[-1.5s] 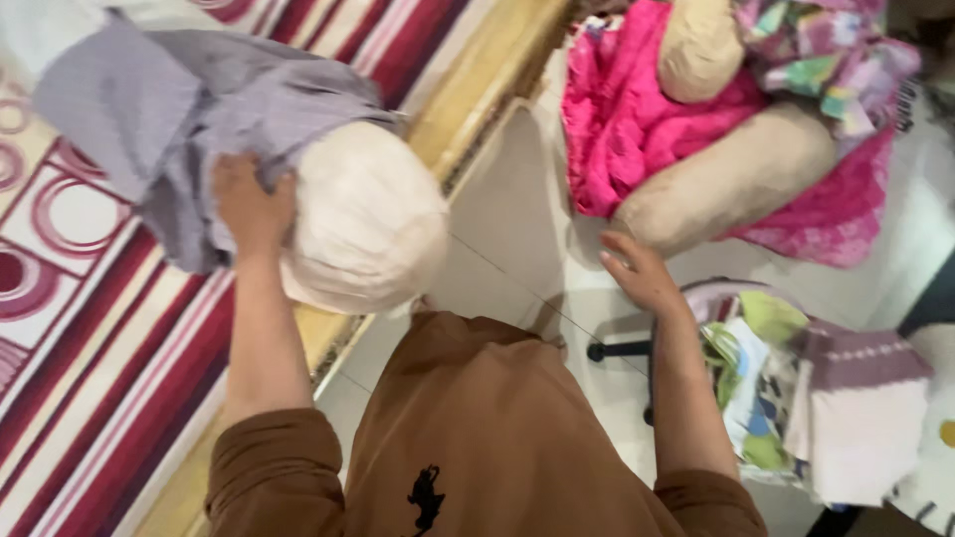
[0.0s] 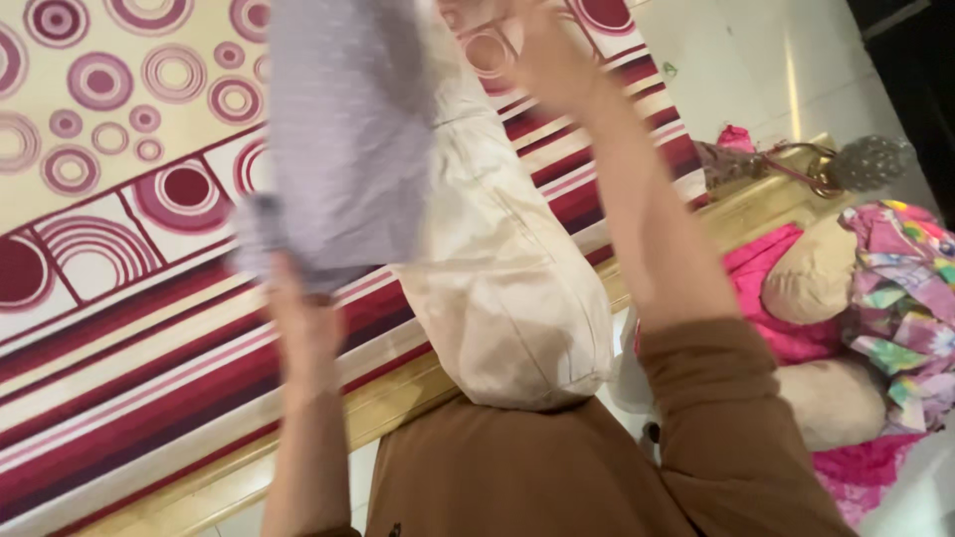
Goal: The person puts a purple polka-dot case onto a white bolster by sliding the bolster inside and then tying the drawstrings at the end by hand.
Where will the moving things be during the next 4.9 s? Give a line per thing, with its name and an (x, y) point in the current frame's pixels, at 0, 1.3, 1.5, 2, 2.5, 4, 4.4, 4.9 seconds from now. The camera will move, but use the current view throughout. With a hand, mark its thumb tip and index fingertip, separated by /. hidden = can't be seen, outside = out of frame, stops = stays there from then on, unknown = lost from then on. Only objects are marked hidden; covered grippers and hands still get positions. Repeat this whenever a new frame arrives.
white bolster: (492, 254) (492, 254) (492, 254) (492, 254) (492, 254) (492, 254) (440, 215) (459, 143)
purple polka-dot bolster case: (346, 142) (443, 123) (466, 131) (442, 153) (418, 104) outside (320, 37) (290, 45)
left hand: (280, 245)/(282, 227) (459, 284)/(458, 278) (473, 326)/(478, 296) (408, 244)/(431, 225) (351, 166)/(358, 114) (263, 62)/outside (312, 171)/(289, 125) (315, 166)/(273, 119)
right hand: (465, 127)/(449, 68) (558, 228)/(550, 222) (605, 182)/(599, 161) (579, 207)/(582, 166) (526, 113)/(505, 100) outside (474, 162)/(506, 150) (558, 222)/(561, 184)

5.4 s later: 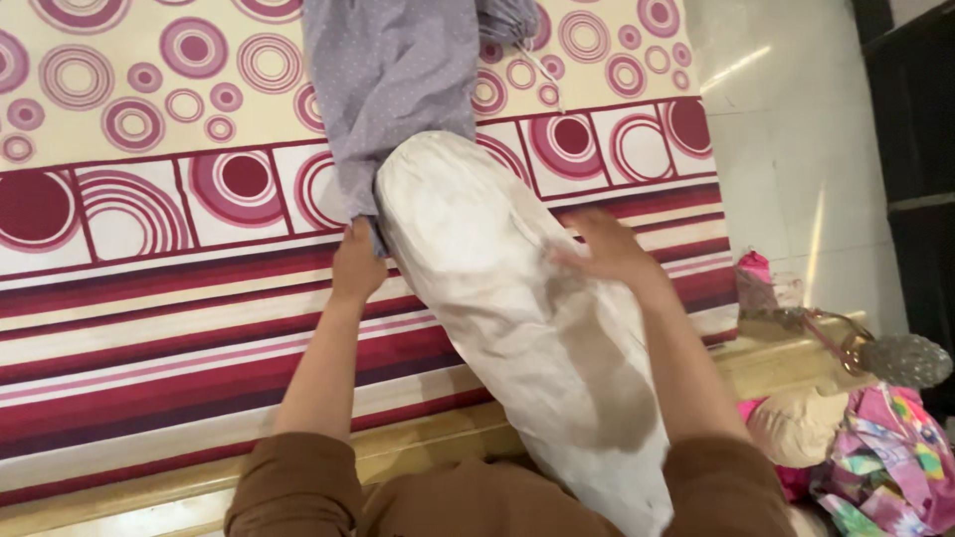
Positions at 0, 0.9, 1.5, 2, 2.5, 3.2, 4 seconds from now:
white bolster: (530, 306) (526, 322) (532, 354) (521, 369) (529, 340) (562, 345) (435, 332)
purple polka-dot bolster case: (395, 75) (400, 87) (393, 104) (397, 103) (412, 114) (425, 113) (427, 32)
left hand: (379, 253)/(361, 218) (406, 246)/(381, 229) (405, 249)/(385, 220) (394, 232)/(404, 209) (391, 268)/(407, 238) (447, 288)/(434, 272) (339, 154)/(322, 130)
right hand: (554, 258)/(567, 220) (449, 215)/(452, 195) (460, 241)/(461, 221) (426, 262)/(413, 222) (484, 185)/(493, 162) (525, 239)/(533, 207) (532, 267)/(528, 259)

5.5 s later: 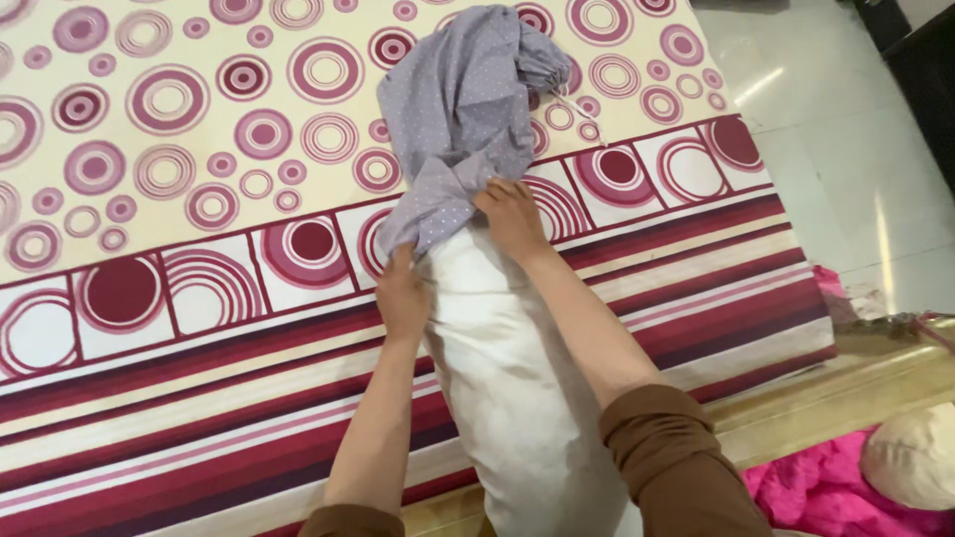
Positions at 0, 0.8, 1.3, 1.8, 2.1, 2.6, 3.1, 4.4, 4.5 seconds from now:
white bolster: (507, 380) (501, 399) (496, 371) (517, 451) (521, 471) (524, 483) (526, 501) (585, 528) (581, 529)
purple polka-dot bolster case: (460, 119) (455, 139) (468, 127) (493, 193) (493, 212) (498, 235) (505, 254) (614, 275) (609, 284)
left hand: (413, 274)/(414, 241) (431, 303)/(402, 287) (393, 208)/(371, 202) (470, 330)/(455, 307) (455, 359)/(442, 342) (450, 396)/(444, 382) (447, 405)/(443, 390) (510, 428)/(514, 398) (506, 432)/(498, 384)
right hand: (487, 207)/(476, 198) (508, 270)/(515, 262) (529, 197)/(530, 203) (573, 329)/(574, 325) (564, 362)/(570, 362) (560, 372)/(564, 366) (556, 401)/(560, 387) (702, 249)/(711, 245) (696, 264)/(697, 259)

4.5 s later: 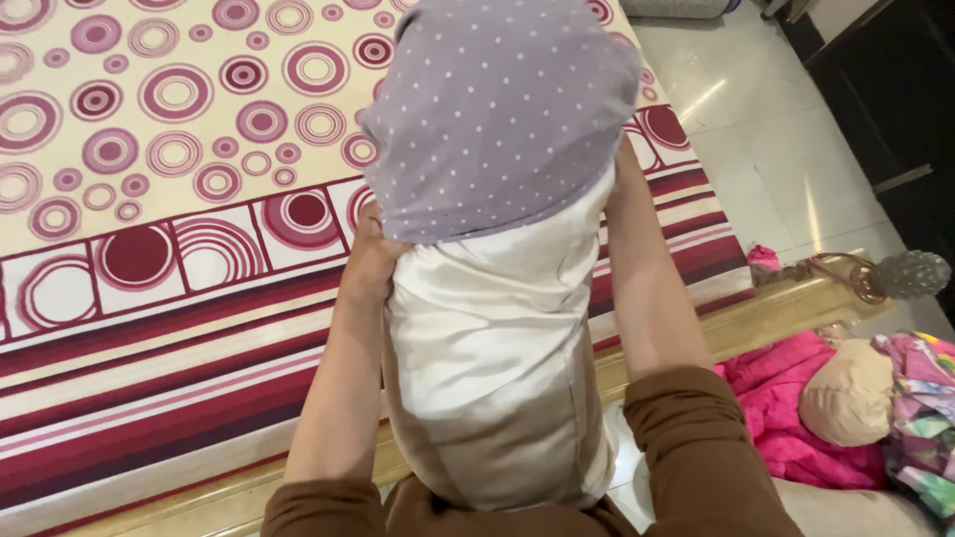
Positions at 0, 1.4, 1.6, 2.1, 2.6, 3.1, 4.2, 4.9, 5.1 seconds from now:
white bolster: (495, 336) (484, 361) (477, 365) (474, 364) (478, 358) (477, 350) (480, 362) (482, 369) (481, 370)
purple polka-dot bolster case: (500, 119) (480, 185) (468, 190) (453, 198) (457, 198) (462, 189) (454, 203) stops
left hand: (423, 229)/(416, 195) (407, 251)/(398, 230) (397, 256)/(393, 241) (392, 278)/(389, 272) (410, 273)/(394, 267) (412, 261)/(391, 252) (428, 282)/(423, 262) (424, 284)/(422, 273) (424, 284)/(421, 276)
right hand: (573, 118)/(576, 118) (565, 206)/(543, 199) (544, 241)/(543, 228) (526, 269)/(516, 255) (528, 266)/(522, 250) (523, 264)/(521, 251) (506, 286)/(502, 279) stops

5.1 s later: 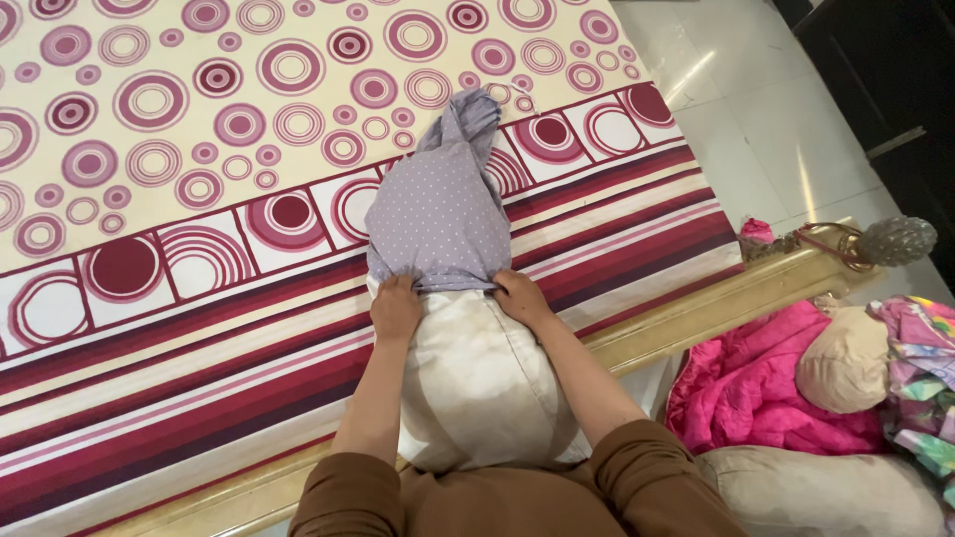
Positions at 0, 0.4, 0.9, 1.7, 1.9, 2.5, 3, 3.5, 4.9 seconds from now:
white bolster: (473, 376) (473, 377) (478, 379) (476, 378) (476, 380) (477, 383) (472, 393) (478, 385) (475, 342)
purple polka-dot bolster case: (439, 212) (442, 213) (442, 215) (443, 218) (443, 220) (443, 222) (443, 223) (440, 225) (423, 179)
left hand: (412, 291)/(409, 283) (415, 293)/(407, 282) (413, 300)/(406, 287) (412, 306)/(404, 300) (412, 305)/(404, 300) (412, 308)/(404, 301) (387, 280)/(383, 256) (394, 310)/(386, 294) (389, 317)/(368, 271)
right hand: (495, 290)/(494, 283) (489, 293)/(495, 290) (492, 298)/(496, 292) (492, 299)/(497, 293) (492, 299)/(497, 292) (492, 302)/(497, 295) (469, 337)/(482, 333) (509, 308)/(505, 317) (527, 334)/(511, 341)

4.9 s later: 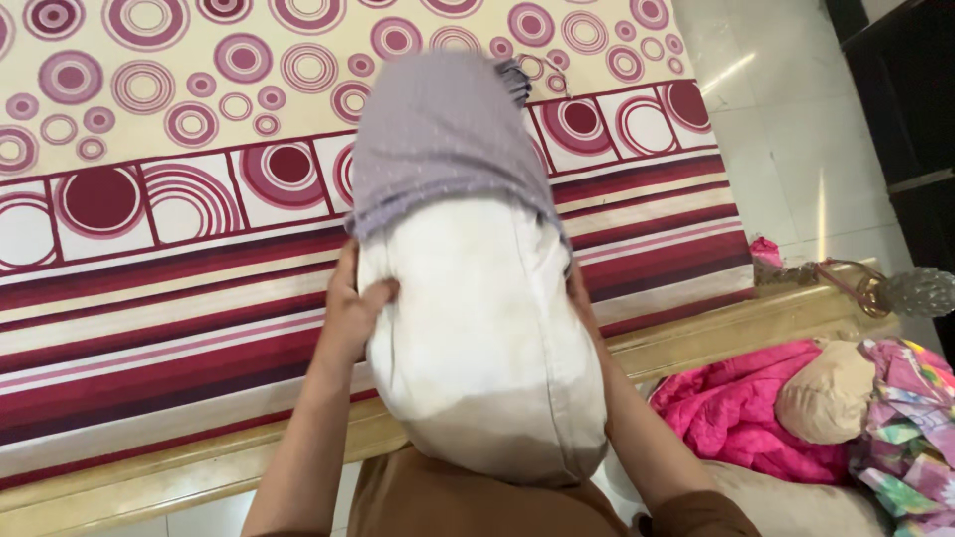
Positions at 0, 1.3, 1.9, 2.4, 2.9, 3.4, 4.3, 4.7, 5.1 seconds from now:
white bolster: (477, 313) (424, 282) (439, 227) (376, 229) (417, 248) (420, 260) (426, 256) (427, 261) (437, 257)
purple polka-dot bolster case: (443, 134) (419, 85) outside (420, 34) (428, 30) (417, 33) (415, 33) (409, 26) (421, 31)
left hand: (396, 280)/(377, 229) (371, 288)/(320, 263) (410, 264)/(415, 233) (341, 239)/(363, 231) (375, 292)/(389, 294) (351, 266)/(354, 270) (364, 150)/(365, 139) (393, 165)/(341, 134) (378, 174)/(363, 149)
right hand: (530, 310)/(511, 314) (500, 186)/(511, 182) (459, 80)/(464, 49) (410, 210)/(404, 185) (470, 151)/(486, 137) (464, 159)/(465, 146) (465, 160)/(460, 144) (453, 162)/(451, 150) (473, 157)/(470, 146)

